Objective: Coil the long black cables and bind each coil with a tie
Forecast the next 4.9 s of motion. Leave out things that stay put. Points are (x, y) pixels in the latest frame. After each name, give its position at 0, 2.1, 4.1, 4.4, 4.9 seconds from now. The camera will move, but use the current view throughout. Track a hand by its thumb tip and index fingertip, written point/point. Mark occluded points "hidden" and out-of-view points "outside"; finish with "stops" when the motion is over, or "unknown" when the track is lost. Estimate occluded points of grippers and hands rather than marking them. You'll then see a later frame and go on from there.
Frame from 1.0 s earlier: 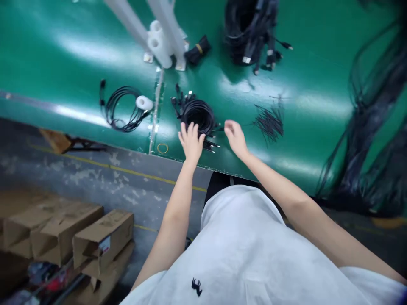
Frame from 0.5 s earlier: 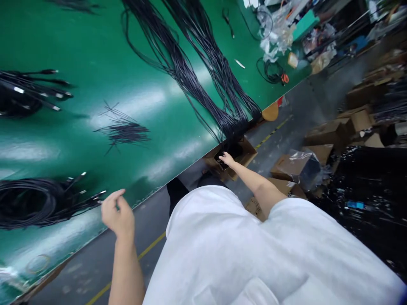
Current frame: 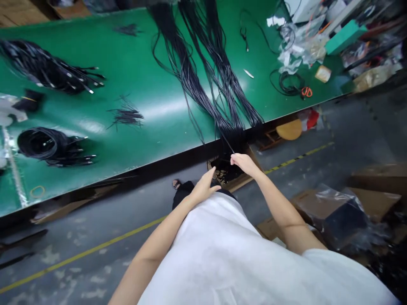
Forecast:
black USB cable: (229, 146) (181, 211) (133, 285) (162, 261) (128, 282)
left hand: (219, 186)/(216, 168) (176, 229)/(176, 232) (117, 288)/(131, 265) (145, 294)/(162, 292) (132, 266)/(144, 252)

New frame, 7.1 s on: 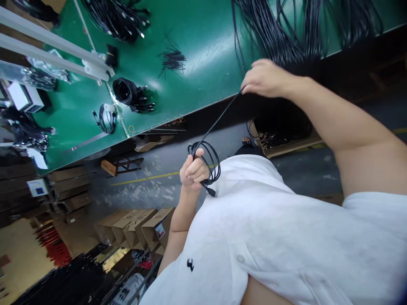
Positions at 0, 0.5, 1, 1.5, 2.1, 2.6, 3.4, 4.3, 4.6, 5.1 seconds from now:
black USB cable: (205, 163) (172, 174) (140, 190) (182, 182) (171, 183) (194, 180) (180, 178) (185, 207) (190, 195) (169, 184)
left hand: (191, 148)/(203, 153) (147, 176)/(150, 181) (110, 193)/(115, 197) (191, 184)/(202, 182) (142, 195)/(153, 191) (211, 183)/(218, 184) (179, 175)/(187, 170) (207, 229)/(214, 229) (188, 212)/(193, 214) (153, 190)/(166, 195)
right hand: (242, 90)/(243, 92) (244, 65)/(257, 68) unknown

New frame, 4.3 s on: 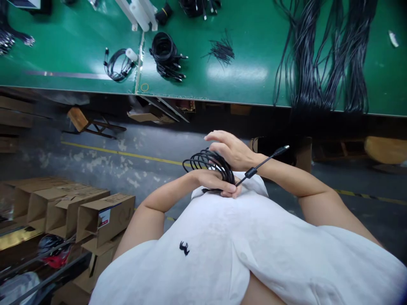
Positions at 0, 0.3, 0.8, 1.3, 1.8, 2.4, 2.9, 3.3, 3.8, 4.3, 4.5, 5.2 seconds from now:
black USB cable: (210, 167) (214, 161) (185, 146) (191, 161) (181, 131) (206, 99) (202, 63) (191, 71) (197, 69) (188, 77) (184, 74) (190, 85)
black twist tie: hidden hidden hidden hidden hidden hidden hidden (230, 48) (201, 84) (188, 80) hidden hidden
left hand: (239, 189)/(234, 199) (218, 170)/(213, 179) (168, 143)/(178, 155) (169, 151)/(176, 159) (160, 132)/(173, 141) (188, 84)/(194, 100) (194, 58)/(198, 73) (186, 65)/(190, 78) (186, 63)/(195, 75) (184, 75)/(187, 76) (185, 78)/(190, 82) (187, 77)/(186, 68)
right hand: (214, 155)/(205, 152) (207, 156)/(213, 156) (192, 136)/(201, 139) (186, 147)/(188, 145) (191, 119)/(196, 130) (198, 98)/(199, 95) (222, 45)/(225, 55) (229, 46)/(230, 49) (203, 85)/(205, 92) (189, 79)/(191, 86) (185, 78)/(186, 86) (187, 73)/(192, 78)

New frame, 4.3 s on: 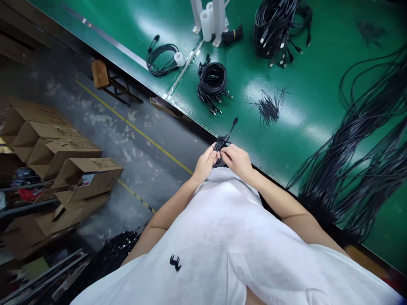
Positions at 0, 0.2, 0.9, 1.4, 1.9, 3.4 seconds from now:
black USB cable: (221, 147) (211, 157) (179, 170) (186, 150) (203, 151) (226, 45)
left hand: (218, 149)/(221, 143) (218, 150)/(221, 151) (220, 147)/(225, 135) (223, 133)/(226, 117) (228, 136)/(231, 123) (205, 62)/(211, 64)
right hand: (221, 152)/(220, 154) (217, 154)/(215, 154) (222, 145)/(225, 145) (224, 135)/(222, 133) (230, 136)/(230, 137) (258, 153)/(257, 156)

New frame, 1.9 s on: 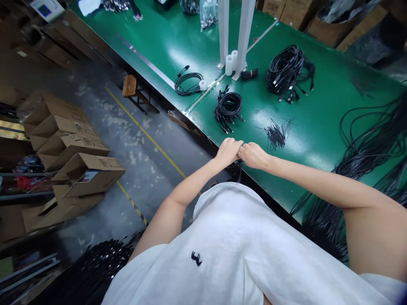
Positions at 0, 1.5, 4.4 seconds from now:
black USB cable: (237, 164) (239, 99) (234, 108)
left hand: (240, 155)/(244, 144) (227, 93)/(231, 95) (231, 255)/(233, 254)
right hand: (242, 155)/(241, 155) (265, 174)/(263, 177) (272, 261)/(272, 242)

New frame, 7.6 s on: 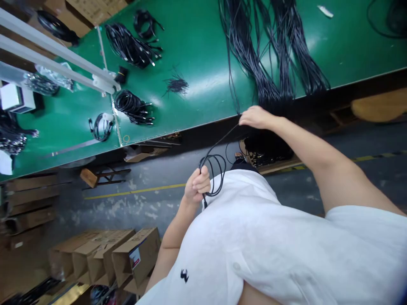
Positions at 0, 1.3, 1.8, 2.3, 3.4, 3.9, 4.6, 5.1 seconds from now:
black USB cable: (213, 173) (174, 172) (143, 189) (187, 177) (131, 205) (193, 164) (206, 178) (154, 179)
left hand: (203, 165)/(205, 174) (166, 179)/(172, 185) (126, 193)/(120, 196) (200, 182)/(207, 181) (101, 214)/(97, 212) (200, 167)/(205, 170) (191, 171)/(198, 179) (132, 183)/(136, 182)
right hand: (238, 124)/(242, 128) (240, 84)/(251, 95) (233, 119)/(229, 122) (203, 174)/(208, 176) (237, 149)/(240, 154) (211, 159)/(216, 164) (227, 128)/(229, 133) (247, 108)/(253, 118)

